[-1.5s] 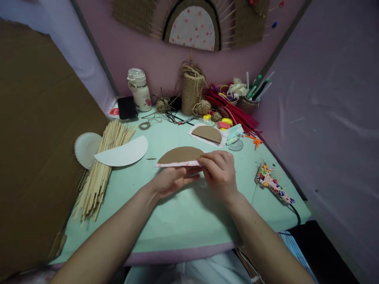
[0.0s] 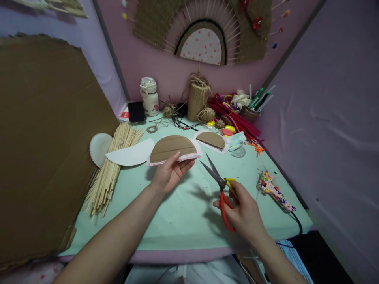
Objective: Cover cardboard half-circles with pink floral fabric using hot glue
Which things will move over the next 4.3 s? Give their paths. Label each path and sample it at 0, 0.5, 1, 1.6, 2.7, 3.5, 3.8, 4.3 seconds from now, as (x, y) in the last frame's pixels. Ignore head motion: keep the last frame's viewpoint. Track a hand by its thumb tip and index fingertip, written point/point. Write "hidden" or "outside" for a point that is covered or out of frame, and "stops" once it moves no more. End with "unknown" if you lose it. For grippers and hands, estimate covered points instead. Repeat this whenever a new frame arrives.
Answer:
large cardboard half-circle with pink floral fabric: (174, 149) (175, 150) (177, 152) (178, 154) (182, 152) (193, 167) (194, 172) (194, 168)
red and yellow scissors: (223, 187) (219, 184) (220, 184) (219, 184) (224, 172) (229, 178) stops
left hand: (181, 152)/(185, 148) (181, 153)/(187, 152) (183, 154)/(191, 153) (184, 155)/(192, 154) (186, 157)/(191, 149) (194, 173)/(198, 165) (195, 178)/(201, 169) (196, 175)/(202, 164)
right hand: (215, 198)/(223, 186) (213, 192)/(222, 187) (213, 192)/(223, 190) (214, 192)/(223, 193) (220, 178)/(221, 173) (228, 162)/(207, 164) (222, 168)/(214, 165) (211, 169)/(203, 165)

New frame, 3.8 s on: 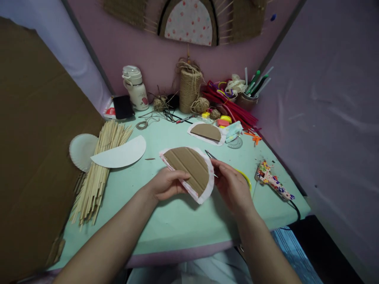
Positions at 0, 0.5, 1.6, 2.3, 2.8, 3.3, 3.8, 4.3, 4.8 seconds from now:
large cardboard half-circle with pink floral fabric: (188, 170) (188, 166) (186, 162) (180, 158) (178, 155) (179, 158) (182, 160) stops
colorful patterned hot glue gun: (272, 180) (272, 180) (272, 180) (272, 180) (270, 175) (275, 190) (237, 202) stops
left hand: (190, 176)/(195, 166) (190, 173)/(196, 160) (197, 171)/(195, 156) (188, 164)/(187, 149) (185, 161)/(182, 146) (188, 163)/(184, 148) (191, 167)/(191, 158) (191, 167)/(189, 153) (190, 166)/(189, 153)
right hand: (218, 164)/(209, 160) (206, 166)/(198, 162) (211, 163)/(199, 164) (252, 180)/(249, 176) (268, 183)/(269, 173) (268, 198)/(256, 195) (231, 210)/(231, 225) (229, 209)/(228, 223) (230, 207)/(231, 225)

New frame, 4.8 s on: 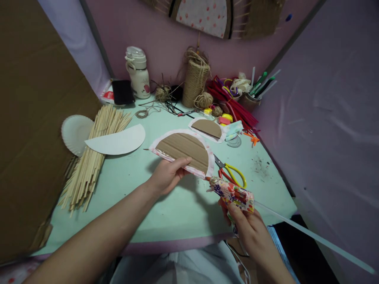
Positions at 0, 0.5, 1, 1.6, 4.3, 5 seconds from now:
colorful patterned hot glue gun: (233, 195) (234, 195) (234, 196) (236, 193) (263, 172) (266, 175)
left hand: (192, 158)/(191, 146) (192, 159)/(193, 147) (194, 159)/(194, 146) (197, 164)/(198, 151) (185, 154)/(184, 138) (196, 163)/(197, 148)
right hand: (228, 201)/(227, 219) (228, 202)/(226, 220) (229, 202)/(228, 222) (231, 200)/(227, 215) (266, 176)/(271, 168) (218, 158)/(205, 152)

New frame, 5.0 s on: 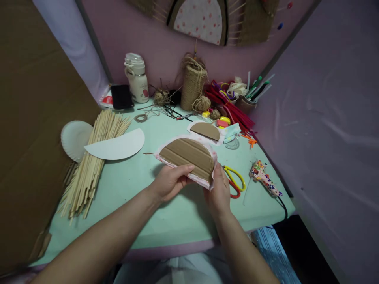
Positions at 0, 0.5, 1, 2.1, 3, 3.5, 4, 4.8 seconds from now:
left hand: (196, 167)/(197, 152) (197, 168)/(196, 158) (193, 162)/(188, 148) (197, 165)/(195, 153) (200, 169)/(199, 157) (200, 169)/(199, 158) (199, 169)/(199, 160) (200, 167)/(201, 163)
right hand: (217, 162)/(204, 156) (214, 163)/(203, 156) (212, 168)/(207, 182) (211, 165)/(209, 178) (213, 163)/(208, 167) (216, 163)/(207, 171) (215, 164)/(207, 173) (227, 163)/(209, 163)

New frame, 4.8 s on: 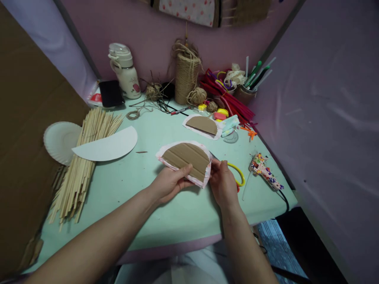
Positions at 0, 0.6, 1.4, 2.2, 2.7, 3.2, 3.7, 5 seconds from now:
large cardboard half-circle with pink floral fabric: (186, 161) (185, 161) (191, 163) (198, 166) (198, 165) (197, 164) stops
colorful patterned hot glue gun: (265, 171) (263, 170) (286, 171) (228, 198) (226, 197) (226, 197) (227, 197) (231, 195)
left hand: (194, 165)/(196, 160) (184, 158)/(186, 152) (189, 170)/(193, 154) (195, 180)/(204, 163) (195, 179)/(203, 161) (195, 178)/(202, 158) (194, 177)/(201, 157) (194, 177)/(199, 155)
right hand: (224, 158)/(205, 159) (263, 177)/(265, 171) (275, 175)/(270, 178) (226, 207)/(227, 216) (224, 206)/(228, 220) (223, 205)/(227, 219) (223, 205)/(227, 221) (226, 203)/(234, 222)

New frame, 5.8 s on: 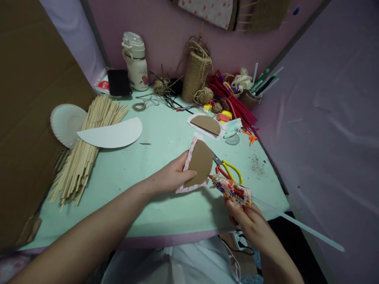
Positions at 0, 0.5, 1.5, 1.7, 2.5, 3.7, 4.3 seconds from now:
large cardboard half-circle with pink floral fabric: (198, 163) (199, 163) (200, 166) (200, 166) (198, 161) (206, 170) (198, 158)
colorful patterned hot glue gun: (233, 191) (234, 191) (237, 191) (237, 191) (275, 176) (264, 175) (264, 175)
left hand: (197, 173)/(202, 152) (197, 174)/(204, 152) (198, 178)/(207, 158) (199, 178)/(208, 157) (196, 170)/(199, 146) (203, 172)/(206, 150) (195, 159)/(193, 136)
right hand: (227, 200)/(234, 220) (228, 200)/(234, 220) (229, 199)/(235, 218) (230, 199)/(236, 219) (261, 182)/(258, 187) (221, 155)/(206, 152) (214, 160)/(203, 152)

